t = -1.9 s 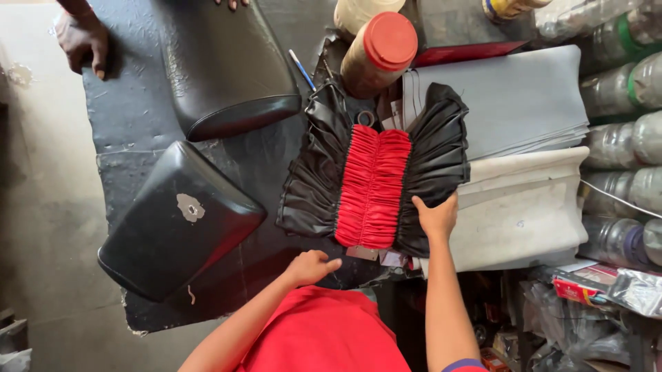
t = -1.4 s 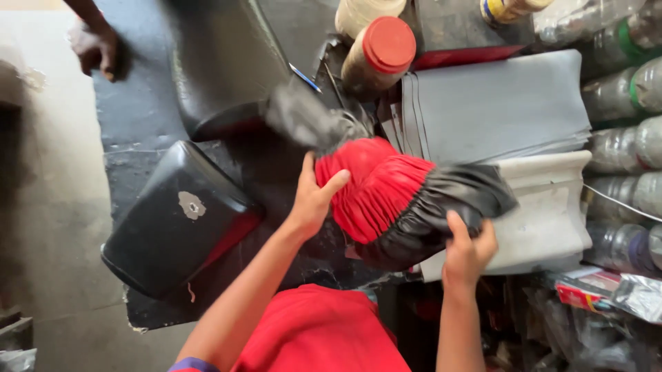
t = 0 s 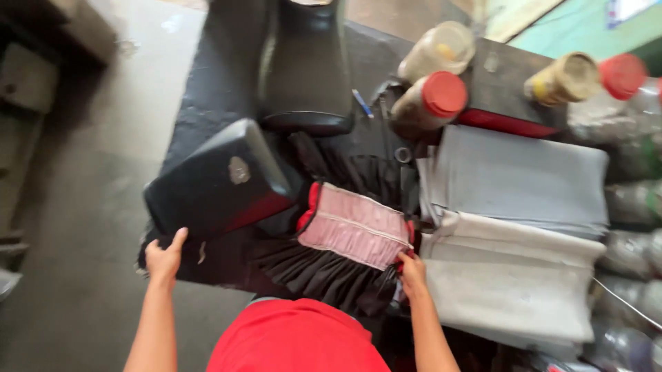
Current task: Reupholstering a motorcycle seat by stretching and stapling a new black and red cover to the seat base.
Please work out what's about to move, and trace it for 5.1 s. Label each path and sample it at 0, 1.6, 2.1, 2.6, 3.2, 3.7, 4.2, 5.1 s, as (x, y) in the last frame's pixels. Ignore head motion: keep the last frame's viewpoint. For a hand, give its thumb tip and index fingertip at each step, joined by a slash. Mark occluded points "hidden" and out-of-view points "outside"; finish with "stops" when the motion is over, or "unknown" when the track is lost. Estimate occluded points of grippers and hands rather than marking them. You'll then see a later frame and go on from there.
black and red pleated seat cover: (354, 227) (251, 198) (251, 198) (251, 198) (298, 175) (253, 161) (245, 159) (245, 159)
small black seat with white base: (219, 181) hidden (304, 252) (230, 244) (266, 216) (232, 209) (238, 201) (257, 208)
white and blue utility knife: hidden (382, 194) (382, 194) (382, 194) (382, 194) (382, 194) (382, 194) (318, 264)
right hand: (400, 253)/(400, 252) (319, 249)/(306, 247) (302, 291)/(271, 267) (267, 279)/(255, 268) (257, 261)/(256, 255) (238, 255)/(236, 252) (359, 220)/(360, 218) (317, 280)/(308, 280)

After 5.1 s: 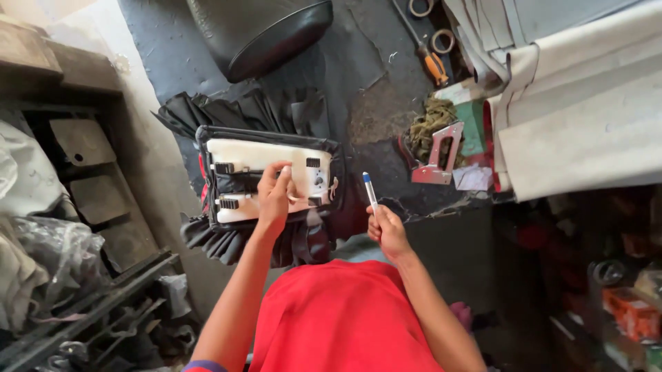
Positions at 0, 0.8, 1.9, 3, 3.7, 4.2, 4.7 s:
small black seat with white base: (267, 178) (263, 188) (268, 188) (268, 188) (270, 185) (275, 186) (277, 187)
white and blue utility knife: (370, 194) (362, 212) (384, 207) (362, 207) (349, 196) stops
white string scrap: (333, 188) (333, 188) (346, 209) (324, 200) (336, 187) stops
left hand: (291, 172)/(293, 174) (330, 195)/(326, 194) (328, 228)/(324, 228) (314, 201)/(311, 210) (332, 193)/(324, 193) (335, 186)/(328, 195) (335, 182)/(326, 193)
right hand: (377, 209)/(368, 212) (369, 227)/(360, 221) (386, 216)/(377, 214) (367, 216)/(360, 220) (351, 206)/(346, 206) (348, 207)/(346, 197) (351, 204)/(350, 195)

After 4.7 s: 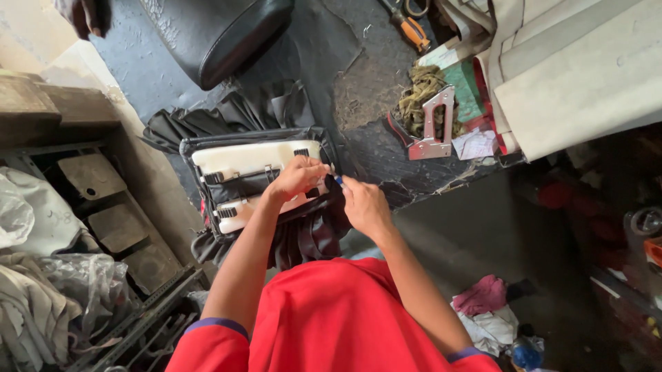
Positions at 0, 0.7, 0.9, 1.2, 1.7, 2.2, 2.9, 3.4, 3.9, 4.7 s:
black and red pleated seat cover: (240, 121) (240, 121) (240, 121) (240, 121) (240, 121) (240, 121) (206, 150) (226, 248) (235, 251) (244, 270)
small black seat with white base: (257, 180) (252, 184) (252, 175) (241, 194) (241, 194) (244, 179) (234, 193) (172, 195) (220, 194) (228, 214)
white and blue utility knife: (338, 180) (343, 190) (344, 192) (346, 196) (402, 195) (383, 154) stops
left hand: (325, 167)/(318, 180) (319, 168)/(322, 174) (317, 159)/(315, 168) (312, 169)/(306, 179) outside/(361, 2) (208, 198)/(175, 191) (199, 191)/(194, 182) (155, 182)/(155, 167) (196, 172)/(194, 165) (338, 246)/(329, 251)
right hand: (343, 187)/(341, 178) (331, 196)/(331, 182) (328, 192)/(330, 177) (342, 209)/(349, 197) (393, 213)/(402, 200) (346, 163)/(351, 156) (330, 201)/(322, 191) (328, 188)/(324, 183) (346, 191)/(336, 187) (347, 220)/(337, 221)

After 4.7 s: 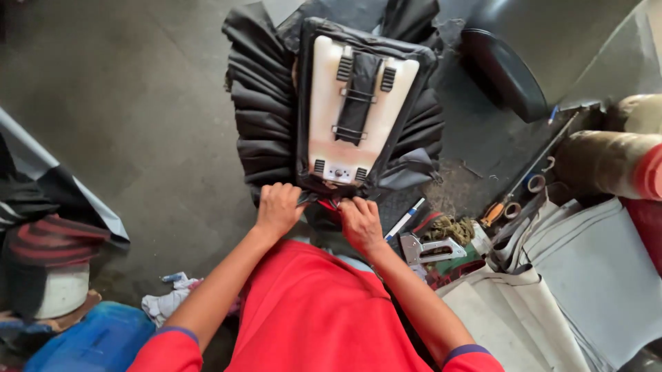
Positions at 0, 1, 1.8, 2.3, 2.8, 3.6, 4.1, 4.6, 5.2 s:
black and red pleated seat cover: (279, 129) (291, 134) (301, 134) (291, 140) (295, 136) (326, 129) (335, 125) (332, 122) (333, 114)
small black seat with white base: (357, 103) (357, 103) (357, 103) (357, 103) (367, 115) (370, 108) (374, 108) (372, 106) (380, 106)
metal staple gun: (429, 251) (429, 251) (429, 251) (429, 251) (429, 251) (432, 252) (433, 252) (420, 254) (410, 282)
left hand: (305, 208)/(295, 200) (316, 205)/(317, 181) (317, 211)/(317, 204) (323, 207)/(320, 200) (323, 199)/(320, 195) (336, 205)/(366, 193) (327, 207)/(365, 196) (329, 201)/(364, 195) (333, 200)/(366, 195)
right hand: (342, 213)/(340, 205) (390, 220)/(384, 208) (395, 238)/(387, 212) (386, 211)/(383, 204) (383, 202)/(387, 198) (385, 202)/(397, 198) (435, 265)/(436, 251) (427, 252)/(427, 240) (420, 296)/(423, 282)

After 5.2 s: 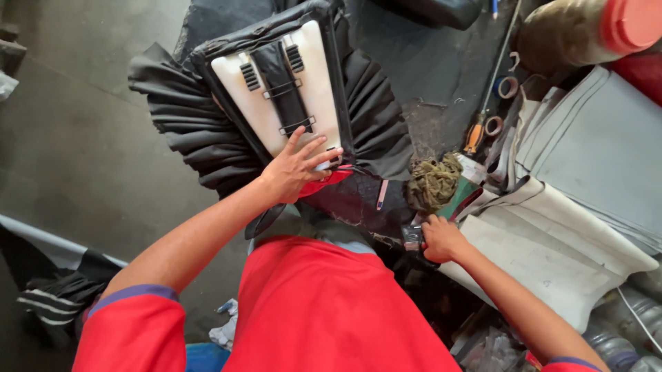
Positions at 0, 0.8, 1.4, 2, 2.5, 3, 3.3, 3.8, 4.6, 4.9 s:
black and red pleated seat cover: (212, 126) (212, 121) (208, 129) (207, 128) (218, 143) (275, 188) (344, 112) (357, 114) (278, 86) (310, 72)
small black seat with white base: (281, 90) (280, 90) (280, 95) (282, 93) (275, 90) (316, 132) (316, 151) (327, 152) (300, 125) (286, 111)
metal staple gun: (416, 237) (340, 185) (330, 205) (316, 198) (403, 206) stops
left hand: (296, 194)/(326, 176) (292, 180)/(308, 146) (292, 192)/(299, 140) (288, 181)/(300, 141) (213, 64)/(200, 35) (232, 113)/(250, 110) (244, 134)/(251, 130) (268, 144)/(276, 127) (227, 77)/(220, 74) (235, 68)/(233, 74)
right hand: (427, 248)/(427, 233) (330, 194)/(340, 195) (328, 226)/(329, 215) (302, 201)/(310, 200) (354, 202)/(369, 202) (371, 186)/(367, 184) (365, 183)/(384, 184) (257, 133)/(290, 101) (234, 112)/(276, 87) (226, 100)/(253, 62)

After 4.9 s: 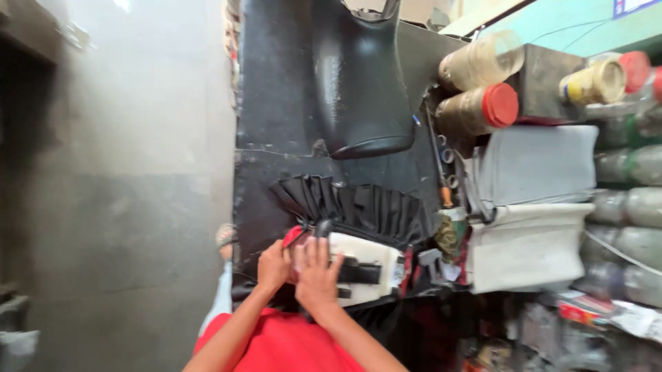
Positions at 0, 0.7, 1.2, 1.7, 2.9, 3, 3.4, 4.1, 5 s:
black and red pleated seat cover: (336, 219) (348, 264) (364, 272) (317, 279) (258, 226) (258, 226) (253, 219) (232, 223) (240, 220)
small black seat with white base: (357, 269) (396, 281) (428, 307) (395, 300) (311, 242) (314, 235) (309, 228) (296, 233) (296, 233)
large black motorcycle seat: (362, 83) (362, 83) (362, 83) (362, 83) (362, 83) (362, 83) (362, 83) (343, 67) (69, 104)
left hand: (286, 245)/(283, 248) (334, 271)/(337, 267) (360, 280)/(368, 286) (303, 297)/(304, 284) (244, 228)/(230, 227) (243, 229)/(230, 231) (215, 219)/(207, 223) (179, 215)/(188, 209) (188, 195)/(193, 213)
right hand: (301, 275)/(309, 243) (367, 310)/(410, 290) (403, 335)/(451, 321) (363, 297)/(398, 294) (264, 240)/(298, 222) (265, 238)/(298, 220) (276, 230)/(307, 220) (386, 106)/(388, 109) (205, 302)/(231, 260)

